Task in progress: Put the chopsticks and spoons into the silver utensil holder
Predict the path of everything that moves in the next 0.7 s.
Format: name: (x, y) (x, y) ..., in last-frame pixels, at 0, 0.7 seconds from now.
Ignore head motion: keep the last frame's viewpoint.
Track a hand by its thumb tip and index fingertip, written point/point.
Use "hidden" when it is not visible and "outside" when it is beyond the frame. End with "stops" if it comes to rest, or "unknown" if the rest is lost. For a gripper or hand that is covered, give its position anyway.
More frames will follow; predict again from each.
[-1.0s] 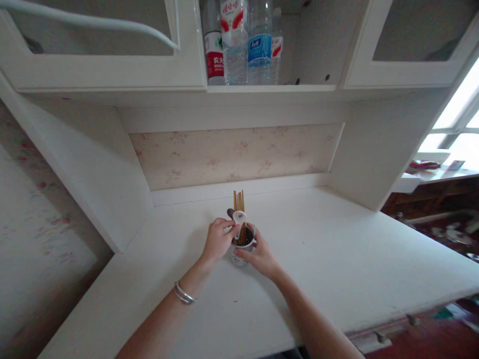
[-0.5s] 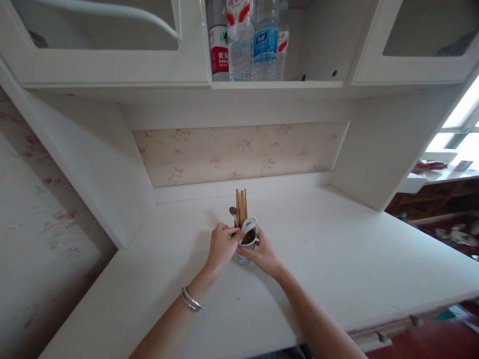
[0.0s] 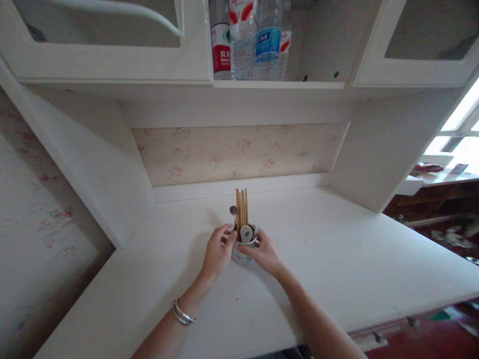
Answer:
silver perforated utensil holder: (242, 248) (289, 215)
white ceramic spoon: (246, 234) (296, 208)
thin round-headed metal spoon: (234, 212) (291, 192)
bunch of wooden chopsticks: (242, 208) (296, 190)
left hand: (235, 232)/(233, 225) (234, 251)/(235, 247)
right hand: (240, 248)/(243, 230) (287, 213)/(295, 209)

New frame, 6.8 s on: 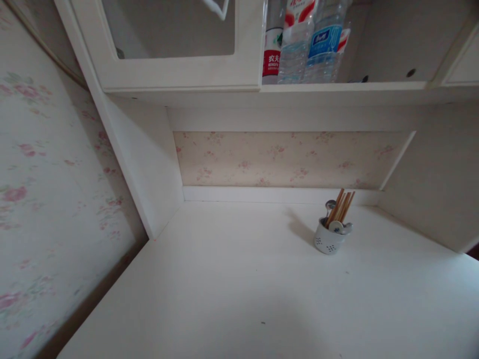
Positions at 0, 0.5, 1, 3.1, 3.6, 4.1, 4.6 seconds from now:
silver perforated utensil holder: (328, 237) (328, 237) (320, 234) (249, 278) (243, 245) (229, 216) (220, 210)
white ceramic spoon: (336, 227) (336, 227) (336, 227) (204, 229) (202, 224) (201, 220) (198, 216)
thin round-headed metal spoon: (330, 207) (330, 207) (330, 207) (194, 240) (192, 239) (191, 239) (192, 231)
bunch of wooden chopsticks: (341, 207) (341, 207) (341, 207) (196, 227) (203, 229) (208, 230) (206, 225)

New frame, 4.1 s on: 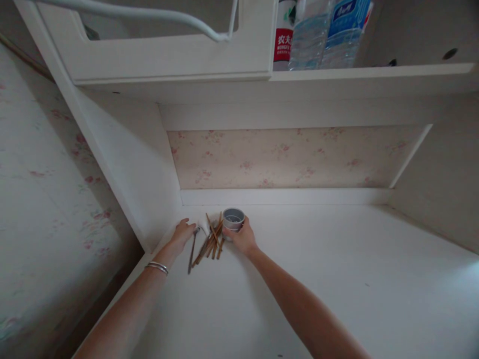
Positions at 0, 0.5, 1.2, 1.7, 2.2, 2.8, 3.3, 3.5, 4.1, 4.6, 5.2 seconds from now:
silver perforated utensil holder: (233, 223) (223, 216) stops
white ceramic spoon: (203, 227) (199, 224) (195, 226) (195, 226) (195, 226) (195, 226) (195, 226) (195, 226) (195, 226) (195, 226) (196, 234)
thin round-headed metal spoon: (192, 249) (193, 242) (195, 230) (185, 253) (185, 253) (185, 253) (185, 253) (185, 253) (185, 253) (185, 253) (186, 235)
bunch of wooden chopsticks: (211, 240) (208, 234) (210, 230) (208, 235) (206, 241) (206, 241) (206, 241) (206, 241) (206, 241) (206, 241) (209, 228)
wooden chopstick: hidden hidden hidden hidden (200, 233) (200, 233) (200, 233) (200, 233) (200, 233) (200, 233) (200, 221)
left hand: (196, 224)/(191, 219) (202, 238)/(201, 231) (208, 245)/(210, 237) (209, 243)/(206, 234) (272, 279)/(278, 283) (267, 281)/(270, 287) (266, 281)/(270, 287) (266, 282)/(270, 287) (266, 282)/(270, 286) (237, 250)/(239, 252) (212, 237)/(213, 227)
right hand: (225, 231)/(237, 216) (215, 222)/(228, 210) (229, 231)/(237, 217) (246, 284)/(243, 269) (255, 293)/(244, 290) (256, 298)/(243, 294) (255, 298)/(243, 294) (255, 298)/(243, 295) (253, 299)/(242, 295) (250, 297)/(243, 302) (249, 296)/(242, 301)

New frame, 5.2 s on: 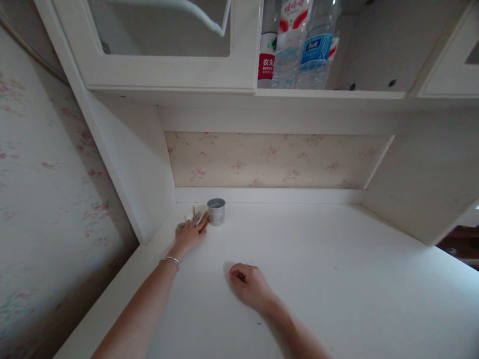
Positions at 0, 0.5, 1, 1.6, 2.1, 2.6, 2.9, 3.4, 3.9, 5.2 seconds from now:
silver perforated utensil holder: (216, 211) (216, 211) (226, 218) (240, 228) (259, 257) stops
white ceramic spoon: (190, 226) (190, 233) (190, 241) (195, 241) (203, 243) stops
thin round-headed metal spoon: (180, 226) (184, 241) (185, 246) (189, 257) stops
oval metal spoon: hidden hidden (200, 236) (204, 238) (217, 244) (217, 248) stops
bunch of wooden chopsticks: (202, 220) (204, 231) (206, 236) (212, 236) (224, 244) (224, 245) (212, 264) stops
wooden chopstick: hidden hidden hidden (218, 234) (228, 243) (228, 247) (228, 247) (226, 248) (228, 250) (255, 222)
wooden chopstick: (194, 213) (196, 228) (197, 233) (200, 235) (215, 240) stops
left hand: (205, 229)/(206, 220) (205, 251)/(207, 240) (213, 264)/(215, 250) (215, 263)/(222, 257) (221, 266)/(225, 263) (221, 265)/(224, 263) (221, 265)/(224, 265) (230, 254)/(226, 255) (231, 242)/(230, 252) (257, 234)/(256, 231)

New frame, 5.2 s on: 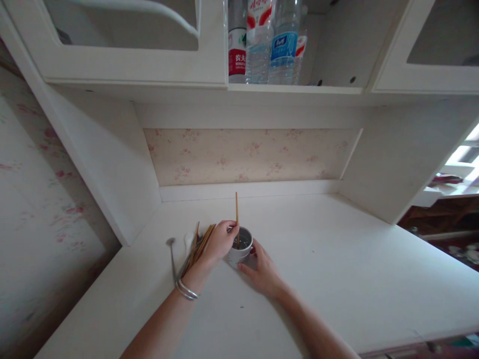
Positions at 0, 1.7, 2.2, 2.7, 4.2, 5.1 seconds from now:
bunch of wooden chopsticks: (198, 250) (198, 250) (198, 250) (198, 250) (198, 250) (212, 243)
wooden chopstick: (196, 237) (193, 232) (196, 230) (238, 195) (247, 220) (247, 220)
right hand: (242, 266)/(247, 239) (191, 254)/(192, 249) (191, 251)/(193, 247) (234, 208)/(240, 186) (238, 256)/(251, 227) (238, 257)/(250, 229)

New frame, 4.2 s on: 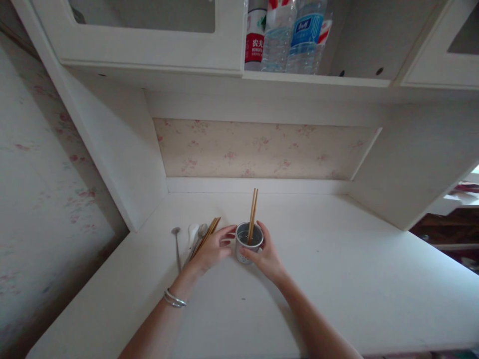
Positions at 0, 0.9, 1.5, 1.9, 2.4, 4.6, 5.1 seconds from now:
bunch of wooden chopsticks: (205, 240) (216, 235) (213, 257) stops
wooden chopstick: hidden hidden (209, 230) (212, 244) (210, 214) (249, 215) (249, 215)
left hand: (234, 249)/(239, 228) (215, 242)/(210, 242) (218, 245)/(211, 252) (215, 242)/(215, 242) (211, 206)/(213, 204) (252, 247)/(247, 240) (253, 243)/(248, 237)
right hand: (242, 250)/(256, 222) (242, 250)/(255, 223) (242, 250)/(256, 224) (242, 250)/(256, 223) (241, 252)/(254, 224) (211, 249)/(210, 247) (203, 242)/(202, 235)

